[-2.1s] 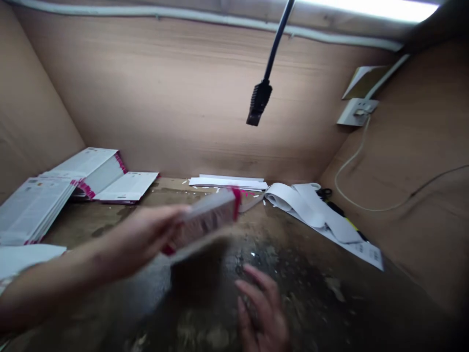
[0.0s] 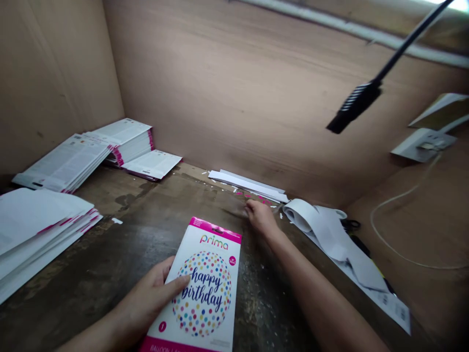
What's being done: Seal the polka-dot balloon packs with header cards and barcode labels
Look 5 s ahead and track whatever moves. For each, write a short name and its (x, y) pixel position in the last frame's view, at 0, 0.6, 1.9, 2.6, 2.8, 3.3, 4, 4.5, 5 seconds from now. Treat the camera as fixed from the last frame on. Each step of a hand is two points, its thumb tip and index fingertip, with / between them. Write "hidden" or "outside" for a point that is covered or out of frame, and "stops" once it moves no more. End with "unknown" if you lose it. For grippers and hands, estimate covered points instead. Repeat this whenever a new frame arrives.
stack of polka-dot balloon packs: (201, 291) (197, 308) (201, 306) (195, 300) (195, 298) (201, 306) (212, 307) (210, 307) (213, 306)
white paper band strip: (250, 206) (208, 283) (223, 303) (227, 282) (223, 276) (205, 291) (215, 280) (210, 287) (206, 281)
left hand: (196, 275)/(197, 263) (181, 256)/(200, 258) (194, 280)/(195, 257) (190, 277)/(186, 260) (188, 281)/(184, 260) (189, 287)/(185, 260) (180, 277)/(195, 286) (184, 259)/(185, 265) (178, 254)/(178, 253)
right hand: (244, 204)/(245, 209) (217, 274)/(228, 290) (238, 298)/(238, 301) (207, 345)/(208, 303) (199, 330)/(215, 286) (229, 299)/(218, 278) (240, 305)/(235, 277) (227, 302)/(223, 282) (229, 300)/(222, 280)

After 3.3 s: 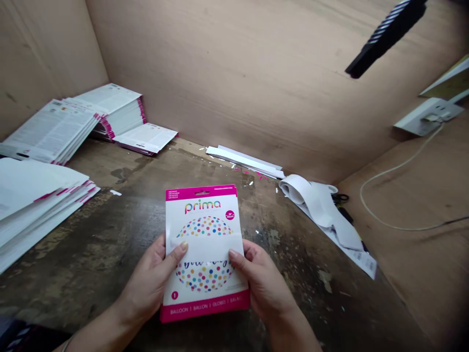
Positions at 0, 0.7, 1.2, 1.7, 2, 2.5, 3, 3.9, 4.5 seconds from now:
stack of polka-dot balloon packs: (204, 253) (220, 251) (214, 255) (215, 254) (214, 258) (203, 251) stops
white paper band strip: (206, 248) (215, 240) (211, 247) (207, 242) (210, 248) (213, 250) (202, 241) (196, 240) (193, 235)
left hand: (192, 244)/(186, 225) (183, 237)/(197, 245) (186, 223)/(186, 230) (179, 220)/(179, 220) (196, 236)/(194, 244) (198, 245)/(199, 247) (196, 240)/(197, 241) (191, 228)/(185, 233) (188, 237)/(187, 238)
right hand: (229, 252)/(218, 238) (239, 257)/(233, 240) (226, 257)/(222, 244) (228, 255)/(221, 243) (222, 255)/(217, 244) (235, 276)/(230, 251) (192, 286)/(197, 244) (204, 284)/(205, 252) (191, 278)/(195, 243)

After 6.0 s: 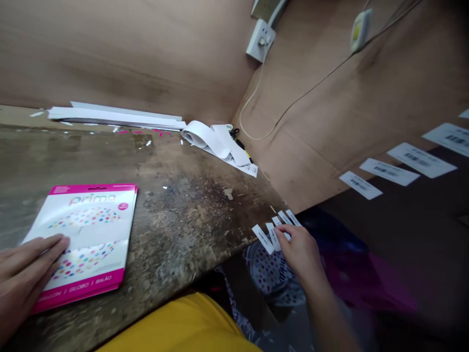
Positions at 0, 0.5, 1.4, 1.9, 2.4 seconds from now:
white barcode label: (262, 239) (260, 238) (85, 233) stops
right hand: (275, 228)/(272, 230) (264, 237)/(267, 242) (78, 227)/(90, 230) (86, 229)/(92, 233) (97, 226)/(113, 222)

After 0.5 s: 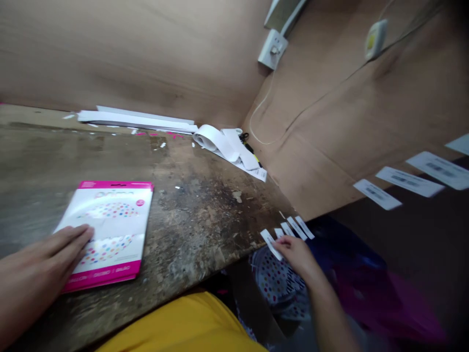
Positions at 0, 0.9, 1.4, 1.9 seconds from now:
white barcode label: (271, 243) (112, 224) stops
right hand: (276, 243)/(278, 249) (108, 217)/(117, 221) (113, 220)/(117, 224) (123, 219)/(136, 216)

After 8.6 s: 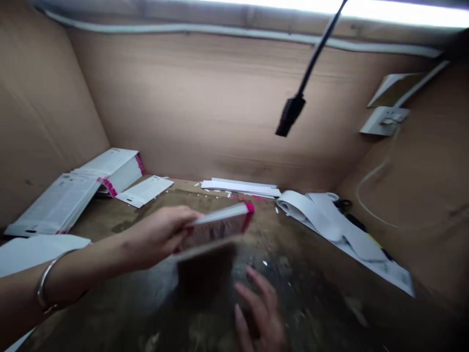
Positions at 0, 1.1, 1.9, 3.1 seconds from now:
stack of polka-dot balloon packs: (214, 231) (239, 312) (223, 322) (224, 297)
left hand: (188, 225)/(201, 221) (211, 337)/(218, 316) outside/(224, 341) (202, 319)/(213, 294)

